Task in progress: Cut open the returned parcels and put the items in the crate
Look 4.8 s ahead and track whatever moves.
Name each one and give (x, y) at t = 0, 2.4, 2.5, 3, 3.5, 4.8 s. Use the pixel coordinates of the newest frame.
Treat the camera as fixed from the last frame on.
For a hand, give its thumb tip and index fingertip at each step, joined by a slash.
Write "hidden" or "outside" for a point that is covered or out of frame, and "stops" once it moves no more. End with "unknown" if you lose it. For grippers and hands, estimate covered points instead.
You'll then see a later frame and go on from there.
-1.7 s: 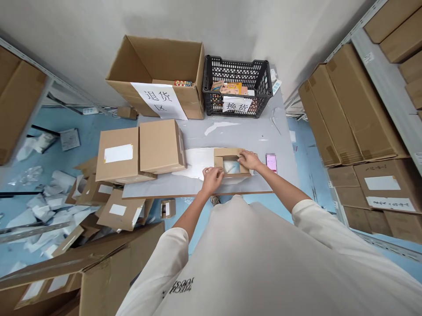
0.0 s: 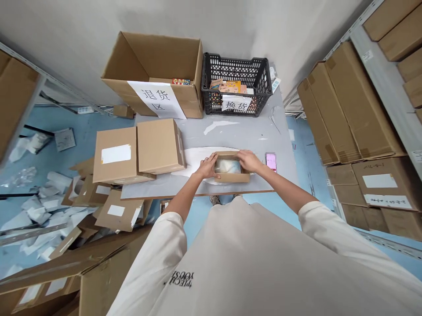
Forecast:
small cardboard parcel: (230, 167) (230, 166) (230, 165) (230, 164) (231, 163) (204, 135)
translucent plastic bag: (228, 166) (255, 150) stops
left hand: (220, 178)/(220, 155) (218, 178)/(218, 154) (218, 178)/(218, 154) (218, 176)/(220, 171) (220, 178)/(223, 162) (212, 155)/(215, 145)
right hand: (242, 161)/(234, 156) (259, 154)/(259, 151) (257, 156)/(256, 153) (244, 176)/(241, 165) (243, 176)/(242, 165) (233, 148)/(232, 142)

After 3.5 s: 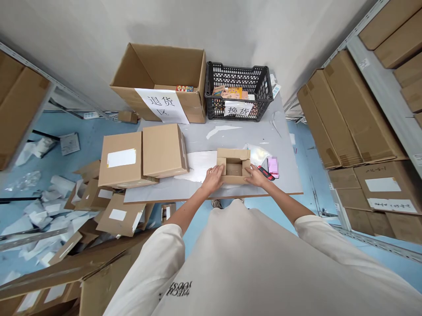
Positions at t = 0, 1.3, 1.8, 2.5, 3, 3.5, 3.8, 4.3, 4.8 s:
small cardboard parcel: (233, 167) (207, 139) stops
translucent plastic bag: (258, 154) (258, 154) (253, 153) (247, 155) (237, 168) (237, 160) (230, 153) (207, 133) (209, 137)
blue and yellow booklet: (256, 154) (256, 154) (252, 152) (246, 156) hidden hidden hidden hidden hidden
left hand: (222, 182)/(226, 166) (215, 158)/(218, 149) (241, 169)/(244, 163) (239, 170)/(239, 166) (224, 165)/(225, 163) (234, 153)/(236, 153) (228, 150)/(228, 146) (204, 140)/(205, 138) (208, 143)/(210, 142)
right hand: (245, 179)/(244, 168) (236, 152)/(234, 146) (259, 157)/(259, 151) (253, 156)/(251, 155) (241, 162)/(244, 165) (243, 153)/(239, 153) (236, 149)/(230, 145) (218, 147)/(213, 138) (219, 147)/(215, 141)

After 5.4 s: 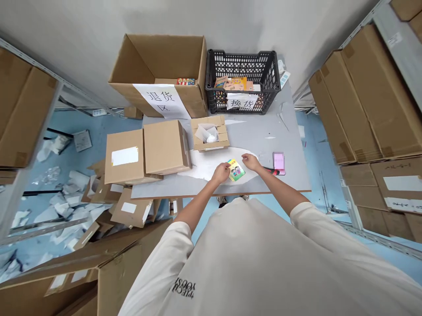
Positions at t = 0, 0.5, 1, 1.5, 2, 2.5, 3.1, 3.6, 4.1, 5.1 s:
green and yellow booklet: (235, 170) (234, 169) (241, 166) (243, 151) (244, 158) (246, 154) (239, 154) (246, 140) (240, 103) (231, 88)
left hand: (227, 169)/(231, 166) (234, 182)/(234, 173) (239, 170)/(239, 167) (245, 152)/(243, 159) (240, 153)/(239, 158) (244, 155)/(246, 156) (233, 156)/(233, 154) (237, 152)/(238, 146) (235, 117)/(232, 113) (231, 123)/(230, 120)
right hand: (244, 160)/(240, 157) (242, 172)/(240, 167) (248, 168)/(246, 165) (248, 162)/(245, 157) (252, 158)/(252, 157) (250, 161)/(244, 159) (246, 164)/(248, 162) (251, 152)/(254, 150) (245, 114)/(248, 111) (243, 129)/(243, 127)

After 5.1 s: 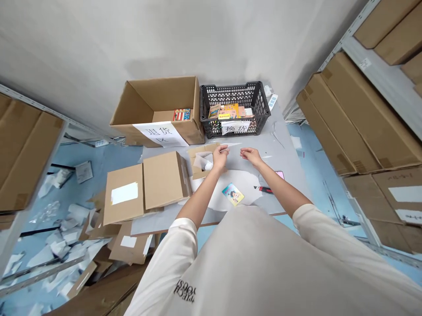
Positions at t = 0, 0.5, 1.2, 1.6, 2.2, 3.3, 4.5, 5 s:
blue and yellow booklet: (233, 194) (235, 193) (237, 192) (245, 177) (247, 173) (239, 172) (231, 126) (224, 113)
left hand: (229, 150)/(227, 147) (229, 194)/(228, 192) (236, 195)/(233, 198) (241, 183)/(238, 181) (245, 173)/(244, 176) (237, 172)/(236, 175) (227, 130)/(225, 130) (222, 134)/(220, 132)
right hand: (240, 154)/(240, 151) (242, 193)/(240, 190) (245, 197)/(244, 195) (254, 183)/(254, 181) (254, 180)/(253, 176) (247, 180)/(248, 176) (235, 129)/(237, 128) (232, 132)/(235, 131)

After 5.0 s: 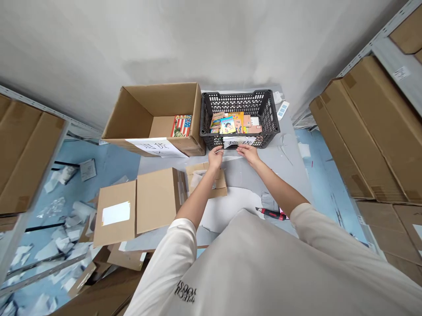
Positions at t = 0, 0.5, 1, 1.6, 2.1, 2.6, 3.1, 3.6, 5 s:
small cardboard parcel: (206, 180) (208, 180) (210, 178) (216, 178) (214, 179) (134, 237) (60, 302) (77, 286) hidden
translucent plastic bag: (197, 180) (197, 180) (207, 180) (213, 180) (211, 183) (134, 234) (58, 300) hidden hidden
left hand: (224, 150)/(222, 147) (202, 181)/(201, 174) (201, 194)/(191, 183) (204, 192)/(203, 191) (198, 200)/(194, 193) (127, 275)/(117, 267) outside outside/(52, 314) (160, 226)/(155, 217)
right hand: (236, 147)/(239, 146) (234, 178)/(235, 175) (229, 191)/(229, 180) (235, 183)/(235, 181) (238, 188)/(238, 182) (171, 228)/(173, 215) (91, 277)/(96, 268) (81, 280)/(79, 275) (188, 211)/(184, 205)

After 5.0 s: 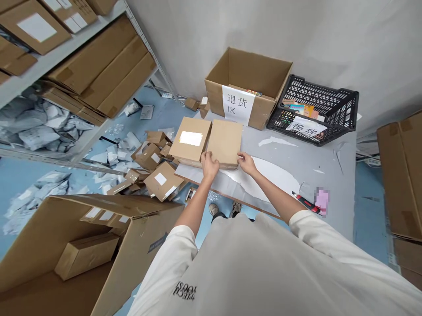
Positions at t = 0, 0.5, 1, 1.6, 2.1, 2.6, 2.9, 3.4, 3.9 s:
larger sealed cardboard parcel: (224, 144) (251, 154) (273, 168) (270, 167) (268, 167) (267, 169) (266, 171) (271, 162) (270, 167)
left hand: (215, 160)/(213, 152) (237, 166)/(237, 156) (255, 177)/(257, 171) (252, 181)/(253, 174) (258, 185)/(256, 176) (252, 168)/(252, 159) (252, 161)/(250, 152) (255, 152)/(248, 146) (252, 162)/(248, 156)
right hand: (239, 160)/(237, 155) (262, 170)/(260, 166) (280, 190)/(278, 184) (283, 165)/(283, 158) (280, 156)/(284, 148) (293, 173)/(293, 167) (294, 177)/(295, 170) (301, 168)/(303, 167) (293, 176)/(295, 178)

